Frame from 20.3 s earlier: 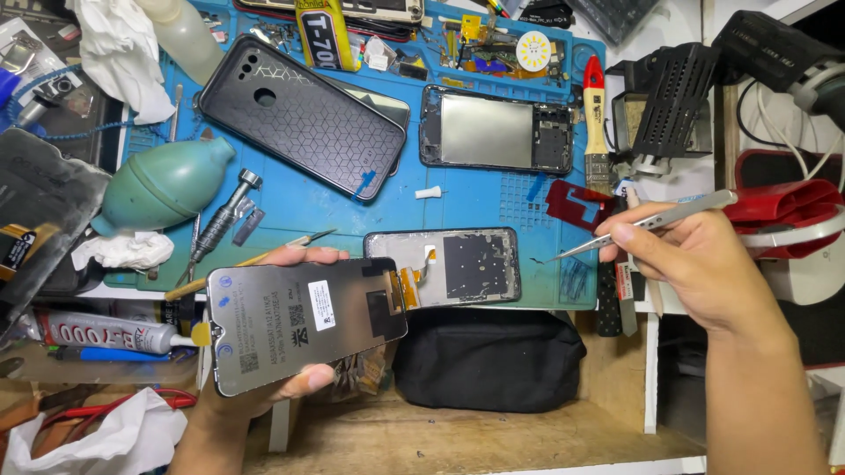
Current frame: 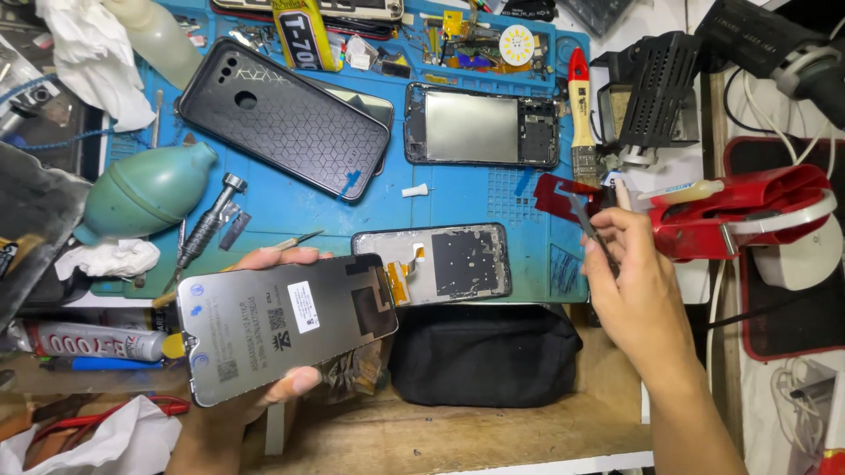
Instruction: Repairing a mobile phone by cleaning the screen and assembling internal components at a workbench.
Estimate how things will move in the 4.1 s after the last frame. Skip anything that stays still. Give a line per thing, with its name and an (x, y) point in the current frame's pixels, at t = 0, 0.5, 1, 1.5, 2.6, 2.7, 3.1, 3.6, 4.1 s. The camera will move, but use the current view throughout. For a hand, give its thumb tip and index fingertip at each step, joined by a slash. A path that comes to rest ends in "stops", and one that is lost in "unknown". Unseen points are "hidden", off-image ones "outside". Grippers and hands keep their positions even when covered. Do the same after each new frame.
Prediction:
replacement phone screen with yellow QR code: (288, 326) (287, 316) (289, 306) (296, 306) (337, 288) (380, 284) (481, 221) (417, 245) (365, 238)
metal tweezers: (594, 235) (557, 206) (547, 202) (536, 214) (551, 230) stops
left hand: (302, 374)/(269, 254) (316, 365)/(271, 249) (322, 358)/(267, 244) (331, 355)/(276, 245) (379, 391)/(343, 198) (421, 366)/(382, 193) (516, 296)/(476, 173) (466, 317)/(448, 166) (411, 338)/(384, 175)
right hand: (591, 247)/(599, 224) (547, 205)/(547, 193) (536, 201)/(537, 194) (559, 212)/(563, 186) (593, 357)/(598, 347) (591, 357)/(598, 346) (589, 346)/(601, 328) (426, 357)/(411, 341) (388, 356)/(377, 288)

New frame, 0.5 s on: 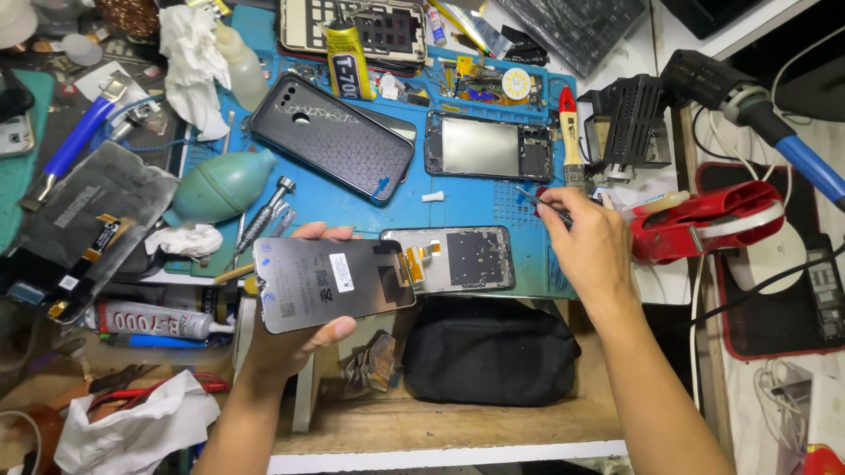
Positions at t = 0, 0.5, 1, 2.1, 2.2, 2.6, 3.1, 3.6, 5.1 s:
replacement phone screen with yellow QR code: (334, 281) (335, 275) (340, 276) (390, 238) (420, 237) (493, 200) (448, 209) (409, 206) (422, 239)
metal tweezers: (552, 210) (544, 207) (535, 213) (547, 227) stops
left hand: (357, 321)/(322, 229) (361, 318)/(319, 225) (367, 316)/(326, 226) (421, 310)/(393, 177) (451, 294)/(423, 171) (520, 257)/(489, 165) (483, 265)/(472, 153) (440, 284)/(422, 163) (438, 290)/(389, 194)
right hand: (544, 209)/(544, 199) (535, 207)/(535, 200) (554, 212)/(556, 190) (584, 328)/(587, 316) (583, 328)/(588, 315) (581, 321)/(590, 301) (442, 333)/(429, 320) (412, 324)/(401, 271) (455, 366)/(472, 364)

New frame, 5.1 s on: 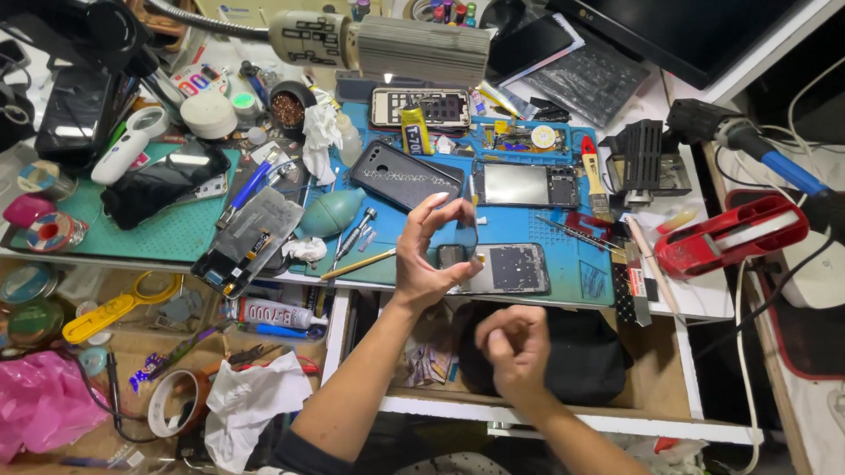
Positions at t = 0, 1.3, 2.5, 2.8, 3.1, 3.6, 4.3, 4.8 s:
replacement phone screen with yellow QR code: (469, 227) (480, 243) (509, 248) (507, 251) (505, 251) (501, 250) stops
left hand: (481, 262)/(446, 198) (494, 282)/(439, 183) (459, 322)/(448, 269) (439, 317)/(446, 272) (418, 314)/(427, 272) (440, 309)/(449, 268) (424, 313)/(439, 264) (431, 313)/(446, 268)
right hand: (498, 329)/(510, 325) (495, 280)/(519, 238) (536, 277)/(516, 239) (538, 282)/(515, 243) (538, 281)/(510, 244) (533, 280)/(509, 243) (535, 280)/(509, 246) (532, 285)/(507, 250)

